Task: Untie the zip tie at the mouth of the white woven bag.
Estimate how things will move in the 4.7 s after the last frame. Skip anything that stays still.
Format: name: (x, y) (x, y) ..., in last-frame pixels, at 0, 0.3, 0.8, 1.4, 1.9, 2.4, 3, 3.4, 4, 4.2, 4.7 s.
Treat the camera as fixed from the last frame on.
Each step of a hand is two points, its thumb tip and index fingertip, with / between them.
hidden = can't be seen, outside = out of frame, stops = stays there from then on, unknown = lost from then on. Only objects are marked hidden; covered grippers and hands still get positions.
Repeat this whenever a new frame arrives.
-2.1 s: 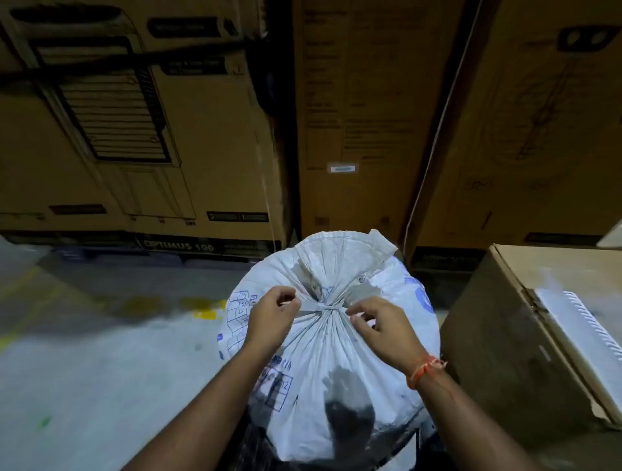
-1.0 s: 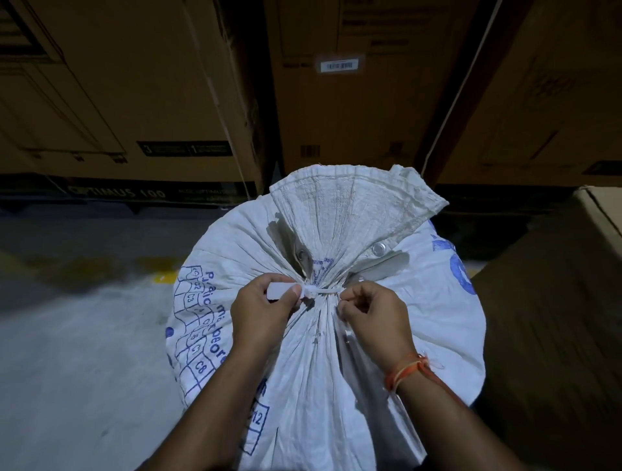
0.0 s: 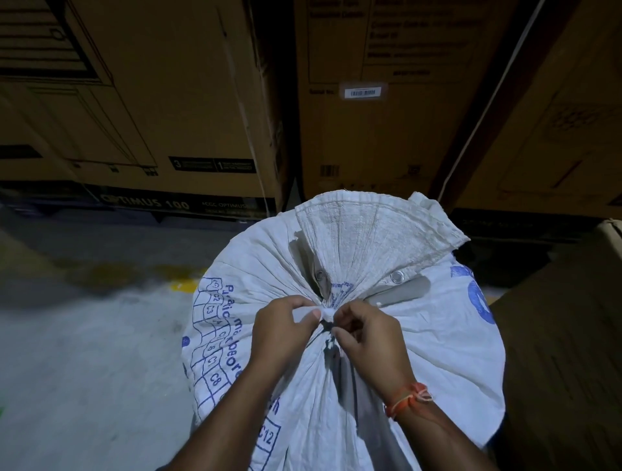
white zip tie with tag: (326, 314) (326, 309) (326, 310) (327, 312) (326, 312) (326, 313) (329, 317) (329, 321) (332, 325) stops
left hand: (316, 306)/(314, 307) (316, 303)/(314, 306) (316, 304)/(313, 305) (316, 305)/(313, 304) (316, 305)/(312, 304) (315, 309)/(314, 310) (309, 302)/(315, 307) (315, 314)/(316, 312) (318, 318)/(317, 316) stops
right hand: (336, 332)/(337, 325) (337, 320)/(334, 319) (346, 325)/(343, 326) (339, 325)/(340, 322) (336, 316)/(343, 325) (353, 326)/(355, 330) (329, 321)/(337, 321) (326, 328)/(335, 323) (329, 336)/(337, 327) stops

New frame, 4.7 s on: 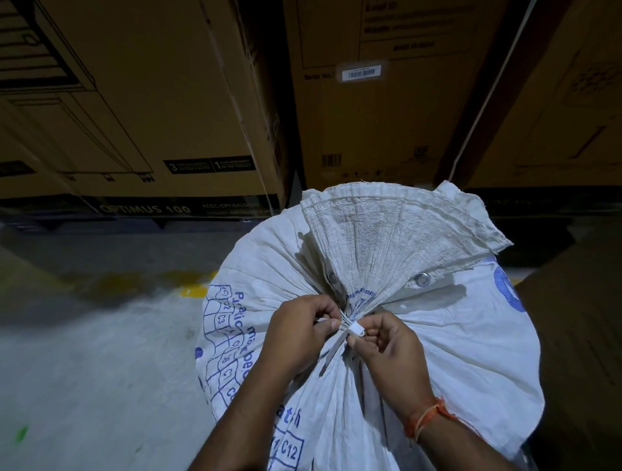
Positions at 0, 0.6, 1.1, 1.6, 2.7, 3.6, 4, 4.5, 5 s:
left hand: (337, 322)/(339, 323) (338, 324)/(339, 322) (334, 320)/(334, 319) (333, 320)/(333, 320) (331, 320)/(332, 322) (331, 317)/(333, 320) (353, 335)/(338, 328) (342, 330)/(339, 329) (343, 333)/(341, 331)
right hand: (351, 339)/(357, 330) (350, 339)/(355, 330) (350, 339)/(355, 330) (350, 340)/(356, 330) (352, 335)/(358, 330) (358, 340)/(362, 331) (361, 341)/(361, 331) (363, 341)/(367, 341) (349, 340)/(359, 324)

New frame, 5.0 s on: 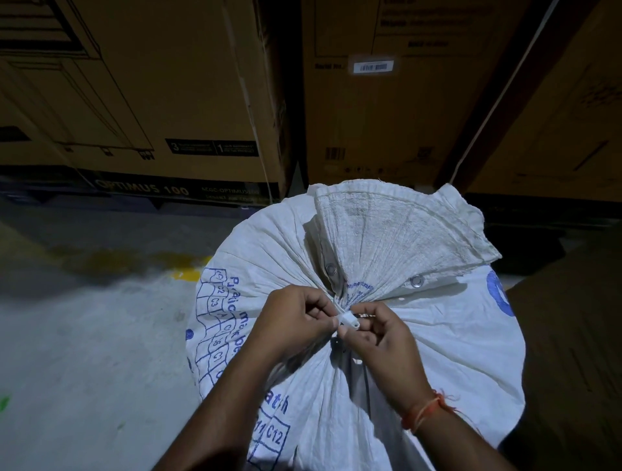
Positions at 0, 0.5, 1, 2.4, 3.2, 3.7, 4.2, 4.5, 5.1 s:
left hand: (336, 323)/(335, 321) (330, 312)/(336, 305) (333, 316)/(332, 316) (330, 315)/(331, 314) (322, 315)/(324, 314) stops

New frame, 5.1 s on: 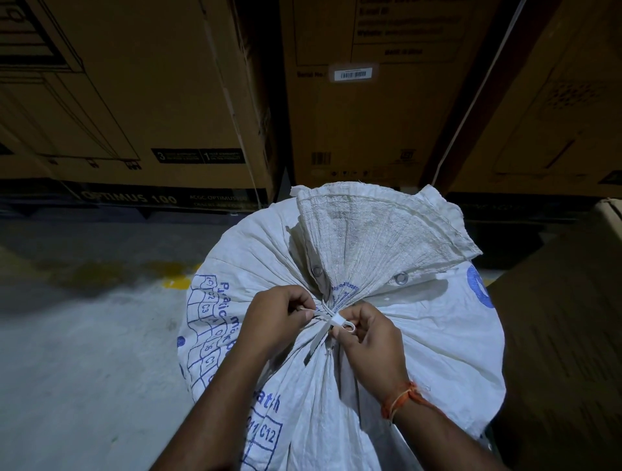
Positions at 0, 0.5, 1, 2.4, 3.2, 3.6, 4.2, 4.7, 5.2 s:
left hand: (311, 314)/(312, 314) (315, 316)/(316, 315) (314, 315)/(316, 313) (314, 311)/(314, 313) (314, 311)/(316, 317) (319, 307)/(318, 312) (334, 330)/(332, 314) (331, 321)/(336, 311) (328, 320)/(334, 310)

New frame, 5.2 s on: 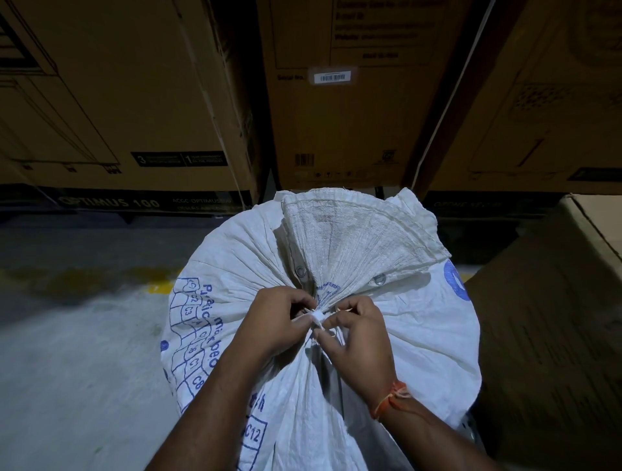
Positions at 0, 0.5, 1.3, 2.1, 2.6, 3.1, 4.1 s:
right hand: (316, 331)/(322, 332) (335, 335)/(336, 339) (321, 326)/(323, 338) (312, 328)/(328, 328) (326, 320)/(328, 327) (316, 317)/(323, 327) (331, 326)/(332, 334)

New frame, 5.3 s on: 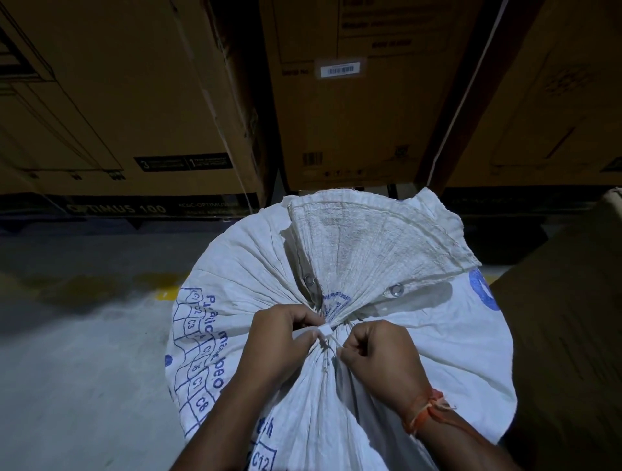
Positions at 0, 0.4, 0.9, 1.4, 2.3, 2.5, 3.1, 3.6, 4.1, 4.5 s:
white zip tie with tag: (325, 330) (323, 330) (323, 328) (323, 329) (324, 331) (324, 331) (321, 329) (320, 333) (316, 332) (315, 345)
left hand: (318, 331)/(325, 328) (316, 331)/(323, 330) (315, 329)/(324, 326) (319, 329)/(324, 330) (329, 329)/(326, 334) (321, 333)/(324, 334) (313, 332)/(321, 332) (311, 337)/(320, 335) (296, 308)/(309, 301) (305, 336)/(315, 324)
right hand: (339, 350)/(352, 363) (340, 362)/(349, 362) (349, 350)/(356, 353) (336, 357)/(345, 360) (342, 361)/(342, 365) (355, 366)/(349, 366) (351, 363)/(353, 372) (336, 350)/(339, 363) (335, 340)/(322, 319) (333, 349)/(319, 342)

